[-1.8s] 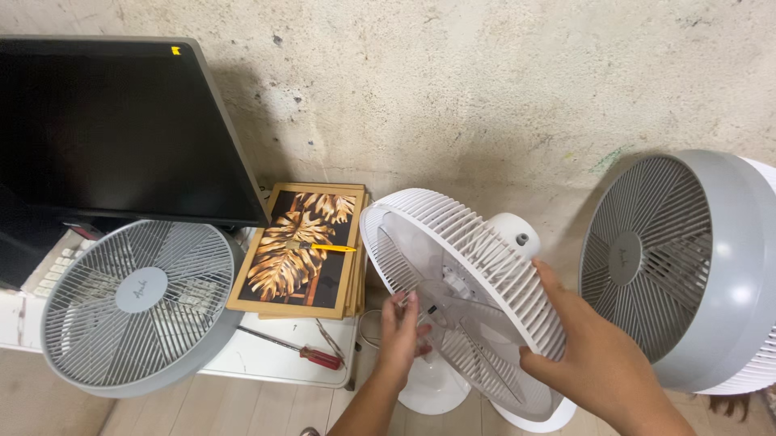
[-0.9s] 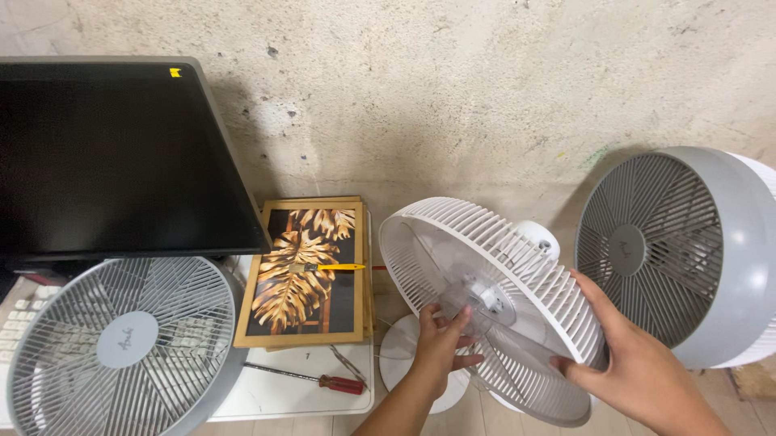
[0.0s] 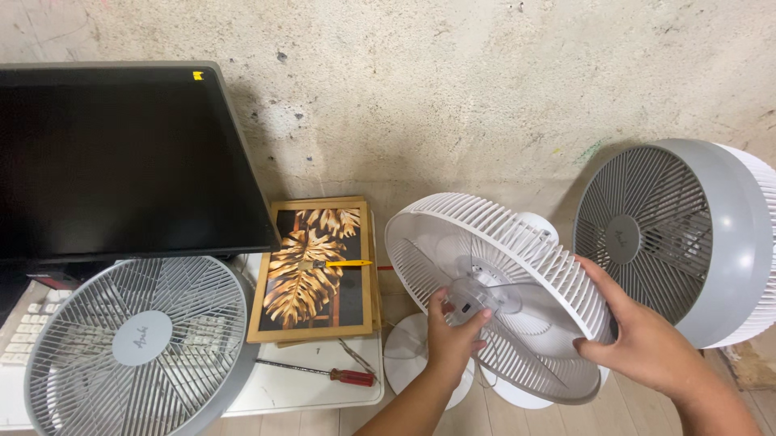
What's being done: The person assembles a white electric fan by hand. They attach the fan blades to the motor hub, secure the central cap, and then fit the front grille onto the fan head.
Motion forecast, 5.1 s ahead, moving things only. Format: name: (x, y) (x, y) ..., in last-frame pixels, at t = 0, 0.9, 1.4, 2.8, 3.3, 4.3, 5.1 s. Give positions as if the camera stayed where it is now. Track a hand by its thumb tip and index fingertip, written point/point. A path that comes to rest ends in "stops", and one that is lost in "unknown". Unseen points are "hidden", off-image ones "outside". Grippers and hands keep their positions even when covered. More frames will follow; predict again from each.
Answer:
left hand: (488, 314)/(448, 290) (491, 307)/(446, 291) (492, 300)/(456, 282) (499, 332)/(492, 296) (469, 304)/(452, 301) (461, 303)/(467, 312) (440, 311)/(452, 327)
right hand: (577, 345)/(579, 259) (572, 343)/(580, 256) (566, 213)/(560, 215) (528, 228)/(525, 216) (632, 254)/(638, 252) (485, 328)/(496, 326) (486, 341)/(489, 334)

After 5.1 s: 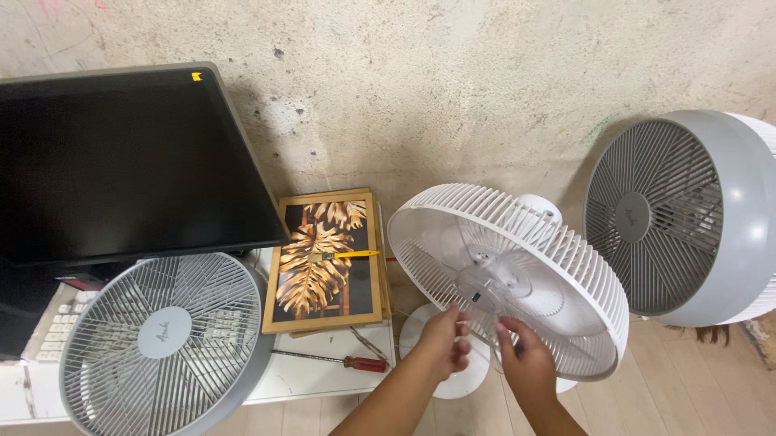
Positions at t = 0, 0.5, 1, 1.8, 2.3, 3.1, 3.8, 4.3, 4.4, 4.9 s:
gray blade cap: hidden (473, 372) (457, 323) (472, 304) (478, 296) (469, 292) (477, 298) stops
left hand: (452, 303)/(465, 318) (472, 353)/(471, 345) (465, 338)/(455, 315) (483, 318)/(460, 295) (492, 304)/(472, 292) (473, 305)/(458, 294) (473, 300)/(466, 292) (478, 303)/(469, 294) (483, 307)/(468, 291) (490, 318)/(469, 294)
right hand: (499, 330)/(503, 324) (486, 355)/(475, 325) (492, 335)/(499, 322) (538, 370)/(521, 333) (524, 354)/(516, 313) (486, 314)/(476, 298) (483, 300)/(475, 286) (499, 291)/(482, 272) stops

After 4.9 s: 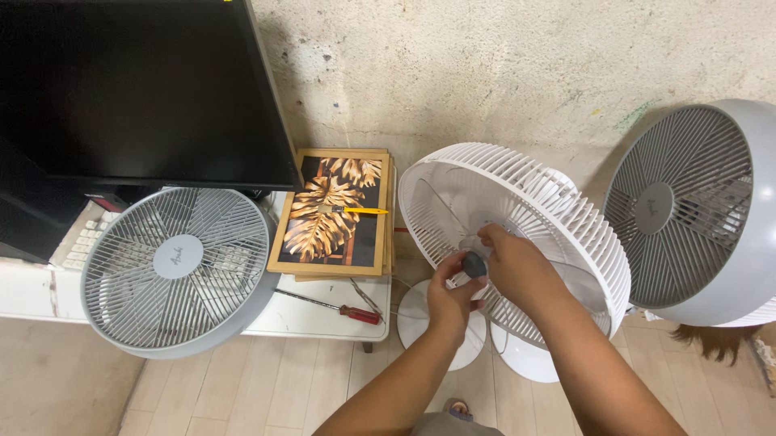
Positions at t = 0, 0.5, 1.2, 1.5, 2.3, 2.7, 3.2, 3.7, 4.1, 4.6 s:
right hand: (499, 250)/(483, 231) (489, 229)/(483, 226) (494, 223)/(489, 229) (492, 222)/(488, 231) (490, 222)/(486, 234) (492, 222)/(486, 232) (493, 221)/(489, 231) (496, 221)/(489, 233) (497, 223)/(489, 232) (575, 251)/(556, 243)

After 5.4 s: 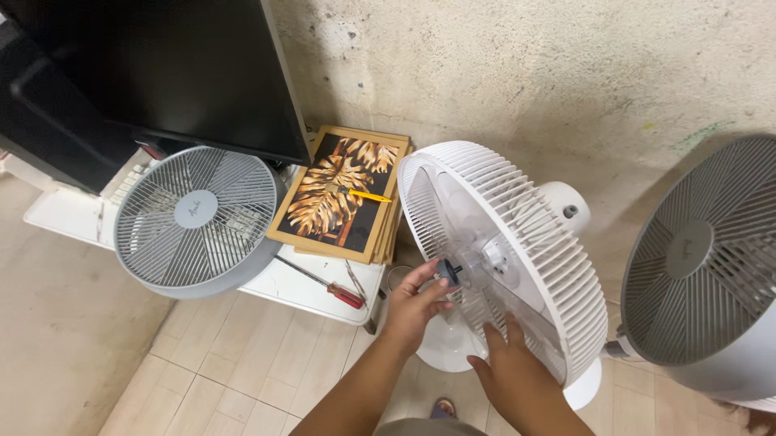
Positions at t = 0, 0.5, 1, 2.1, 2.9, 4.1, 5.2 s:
white electric fan: (509, 257) (509, 257) (509, 257) (509, 257) (509, 257) (501, 256) (486, 250)
clear plastic fan blade: (472, 265) (470, 264) (468, 263) (462, 260) (464, 261) (456, 259) (456, 263)
right hand: (471, 358)/(486, 319) (468, 348)/(489, 309) (488, 328)/(477, 305) (487, 324)/(472, 301) (489, 323)/(472, 306) (480, 320)/(466, 305) (484, 328)/(468, 303)

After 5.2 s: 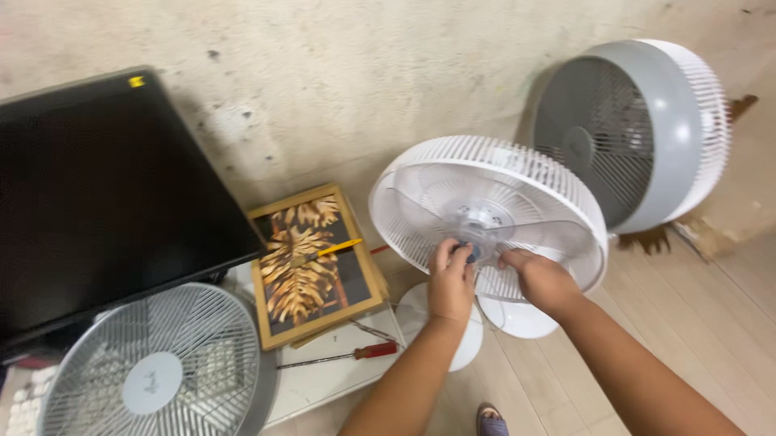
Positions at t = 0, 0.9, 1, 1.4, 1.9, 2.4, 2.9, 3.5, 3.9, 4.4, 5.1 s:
left hand: (471, 266)/(470, 248) (460, 270)/(453, 244) (453, 272)/(444, 253) (457, 268)/(451, 258) (454, 269)/(451, 258) (456, 269)/(452, 257) (461, 254)/(452, 253) (466, 254)/(455, 254) (481, 253)/(461, 248) (484, 254)/(457, 246) (484, 259)/(462, 240)
right hand: (531, 273)/(504, 264) (474, 262)/(485, 262) (473, 262)/(483, 264) (472, 262)/(481, 265) (476, 262)/(480, 266) (476, 262)/(480, 269) (474, 264)/(479, 268) (492, 261)/(503, 243) (494, 263)/(500, 245) stops

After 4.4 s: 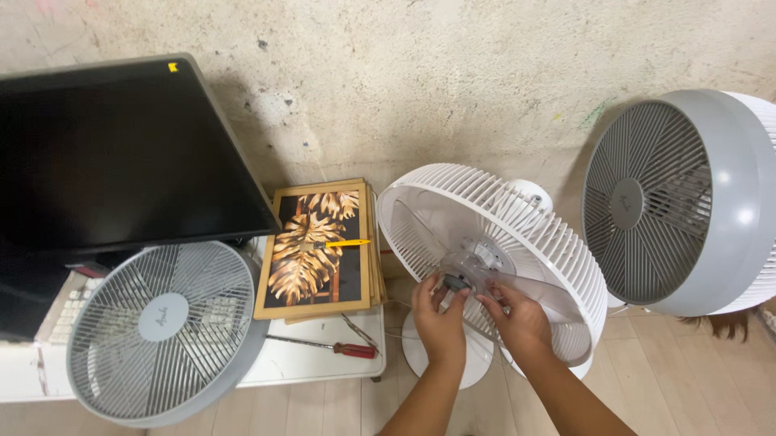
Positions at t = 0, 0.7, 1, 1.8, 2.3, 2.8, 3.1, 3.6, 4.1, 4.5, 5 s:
left hand: (464, 291)/(439, 275) (463, 295)/(447, 269) (461, 294)/(455, 268) (464, 284)/(448, 273) (464, 288)/(454, 273) (467, 290)/(454, 273) (461, 283)/(457, 270) (467, 288)/(451, 272) (467, 296)/(468, 277) (461, 301)/(461, 276) (453, 276)/(458, 286)
right hand: (479, 299)/(492, 288) (477, 298)/(489, 283) (476, 297)/(488, 281) (478, 295)/(491, 283) (481, 294)/(494, 282) (480, 294)/(494, 284) (481, 296)/(495, 287) (482, 294)/(493, 280) (474, 299)/(496, 278) (462, 293)/(492, 275) (460, 296)/(491, 291)

